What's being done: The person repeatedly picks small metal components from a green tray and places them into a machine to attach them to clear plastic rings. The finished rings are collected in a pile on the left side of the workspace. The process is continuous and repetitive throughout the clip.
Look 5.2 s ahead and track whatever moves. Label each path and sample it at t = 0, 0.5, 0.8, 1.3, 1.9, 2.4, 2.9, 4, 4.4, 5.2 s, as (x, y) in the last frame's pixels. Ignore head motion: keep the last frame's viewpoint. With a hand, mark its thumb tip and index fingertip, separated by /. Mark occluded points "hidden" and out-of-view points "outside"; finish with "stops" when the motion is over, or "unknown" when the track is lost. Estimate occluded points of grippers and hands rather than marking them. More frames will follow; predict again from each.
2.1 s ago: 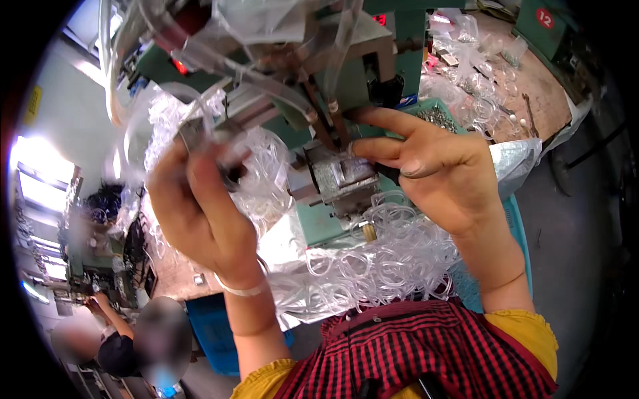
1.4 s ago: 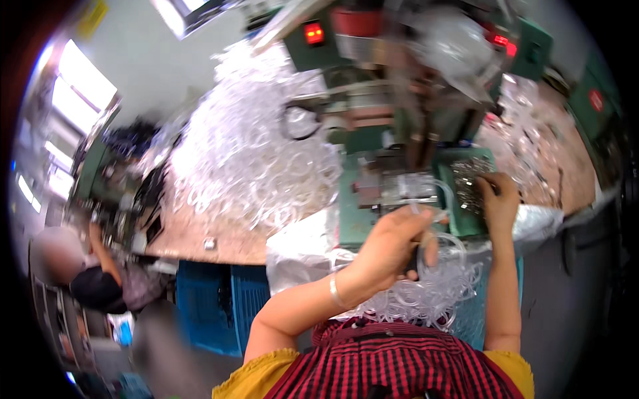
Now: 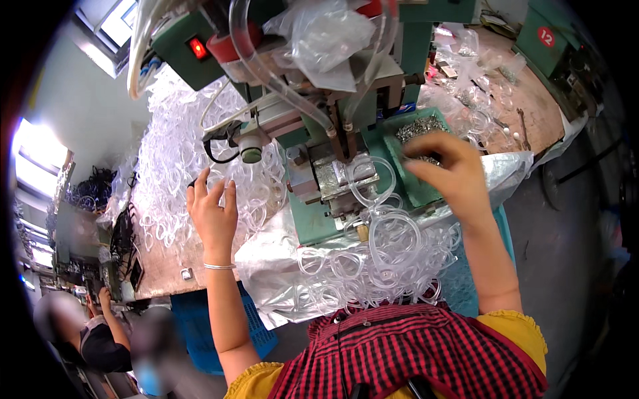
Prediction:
clear plastic eyeglass frame: hidden (214, 195) (314, 205) (384, 209) (383, 211) (383, 211) (383, 211) hidden hidden hidden
clear plastic eyeglass frame: hidden hidden hidden hidden hidden (216, 217) (240, 206) (380, 211) stops
left hand: (228, 185)/(220, 186) (215, 203)/(225, 172) (281, 212)/(310, 189) (375, 191)/(407, 207) (214, 189)/(204, 198) (206, 206)/(209, 204) (231, 201)/(226, 195) (311, 243)/(300, 230) (198, 210)/(194, 218) (238, 190)/(240, 184)
right hand: (413, 168)/(409, 151) (360, 156)/(364, 115) (370, 191)/(367, 138) (433, 146)/(434, 139) (416, 143)/(413, 133) (455, 188)/(460, 174) (362, 154)/(365, 117) (453, 145)/(452, 143) (414, 138)/(414, 130) (363, 155)/(367, 122)

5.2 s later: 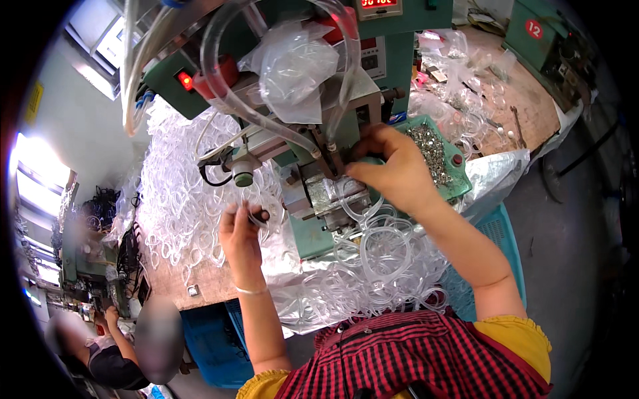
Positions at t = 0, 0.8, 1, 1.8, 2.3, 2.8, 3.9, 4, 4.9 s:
clear plastic eyeglass frame: (248, 215) (361, 241) (373, 221) (373, 221) (373, 221) (373, 221) hidden hidden hidden
clear plastic eyeglass frame: hidden hidden hidden hidden (206, 258) (240, 227) (377, 220) (372, 224) (372, 224)
left hand: (238, 208)/(239, 202) (344, 230)/(358, 236) (357, 208)/(376, 226) (234, 260)/(240, 255) (218, 252)/(214, 243) (238, 226)/(235, 221) (357, 244)/(361, 251) (353, 281)/(363, 280) (242, 234)/(241, 224)
right hand: (353, 170)/(356, 137) (370, 174)/(370, 138) (422, 163)/(425, 152) (422, 138)/(420, 130) (463, 193)/(465, 183) (353, 169)/(355, 135) (406, 156)/(406, 147) (416, 148)/(417, 139) (435, 191)/(436, 181)

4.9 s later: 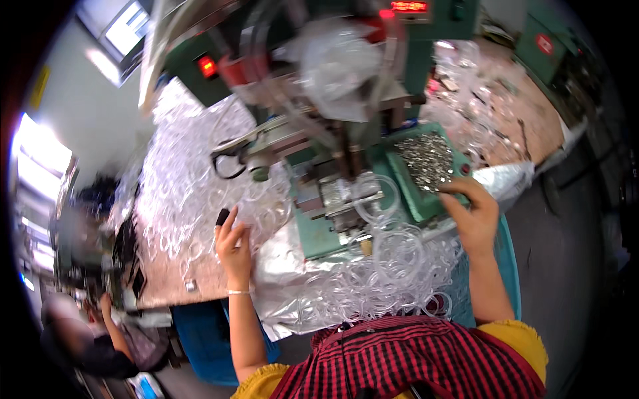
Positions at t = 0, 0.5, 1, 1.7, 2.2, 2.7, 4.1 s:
clear plastic eyeglass frame: hidden (206, 194) (372, 248) (384, 226) (384, 226) (384, 226) hidden
clear plastic eyeglass frame: hidden hidden hidden hidden hidden (245, 207) (384, 229)
left hand: (245, 230)/(246, 220) (208, 204)/(214, 196) (353, 246)/(343, 251) (251, 273)/(246, 270) (253, 208)/(246, 208) (249, 204)/(246, 205) (338, 267)/(338, 266)
right hand: (444, 198)/(446, 188) (365, 173)/(367, 137) (402, 171)/(401, 149) (459, 162)/(456, 156) (430, 171)/(431, 163) (370, 174)/(371, 147) (429, 164)/(428, 157)

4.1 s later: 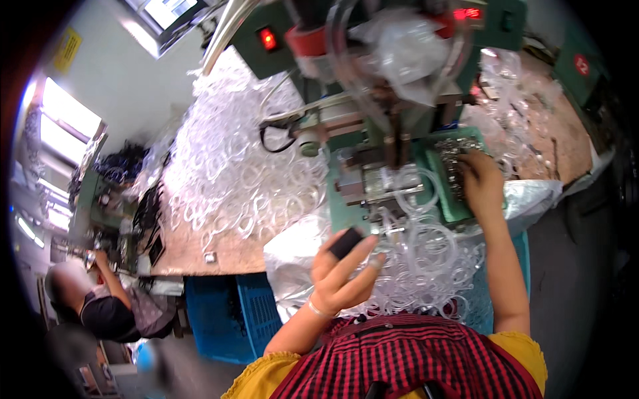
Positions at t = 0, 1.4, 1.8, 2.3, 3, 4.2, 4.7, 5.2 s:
clear plastic eyeglass frame: hidden (266, 206) (308, 189) (423, 212) (421, 215) hidden hidden hidden
clear plastic eyeglass frame: hidden hidden hidden hidden hidden (294, 138) (419, 203) (416, 204)
left hand: (368, 255)/(370, 253) (268, 199)/(268, 199) (337, 199)/(321, 193) (411, 228)/(415, 228) (270, 198)/(262, 201) (266, 154)/(256, 145) (404, 223)/(406, 228) (407, 221)/(408, 226)
right hand: (464, 166)/(465, 160) (405, 167)/(413, 131) (419, 180)/(422, 145) (452, 170)/(453, 162) (466, 160)/(465, 153) (398, 168)/(404, 129) (465, 177)/(469, 166) (473, 194)/(477, 191)

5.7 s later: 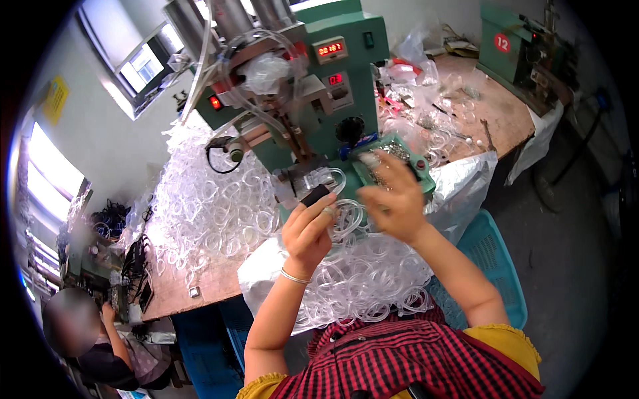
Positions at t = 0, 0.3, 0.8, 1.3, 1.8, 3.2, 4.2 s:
clear plastic eyeglass frame: (336, 199) (380, 190) (450, 112) hidden hidden hidden hidden
clear plastic eyeglass frame: hidden hidden hidden hidden hidden (339, 199) (307, 240)
bunch of clear plastic eyeglass frames: (364, 279) (364, 279) (422, 283) (442, 278) stops
left hand: (333, 211)/(331, 210) (312, 261)/(303, 249) (399, 310)/(389, 268) (406, 304)/(416, 285) (257, 257)/(256, 255) (336, 220)/(334, 220) (293, 255)/(287, 261)
right hand: (371, 193)/(371, 188) (372, 191)/(371, 184) (441, 133)/(442, 125) (405, 159)/(407, 155) (427, 155)/(428, 148) (404, 142)/(405, 136) (411, 239)/(413, 240)

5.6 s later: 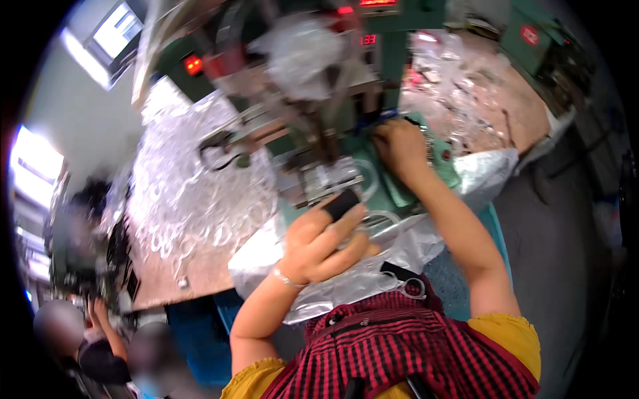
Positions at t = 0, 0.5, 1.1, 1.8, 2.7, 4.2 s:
clear plastic eyeglass frame: hidden hidden hidden (218, 173) (365, 213) (365, 213)
left hand: (376, 245)/(359, 232) (222, 232)/(227, 222) (198, 221)/(203, 222) (215, 185)/(216, 172) (340, 258)/(342, 248) (232, 207)/(228, 203)
right hand: (387, 138)/(384, 132) (418, 143)/(418, 135) (440, 189)/(439, 181) (337, 161)/(342, 120) (399, 143)/(404, 137) (339, 166)/(340, 127)

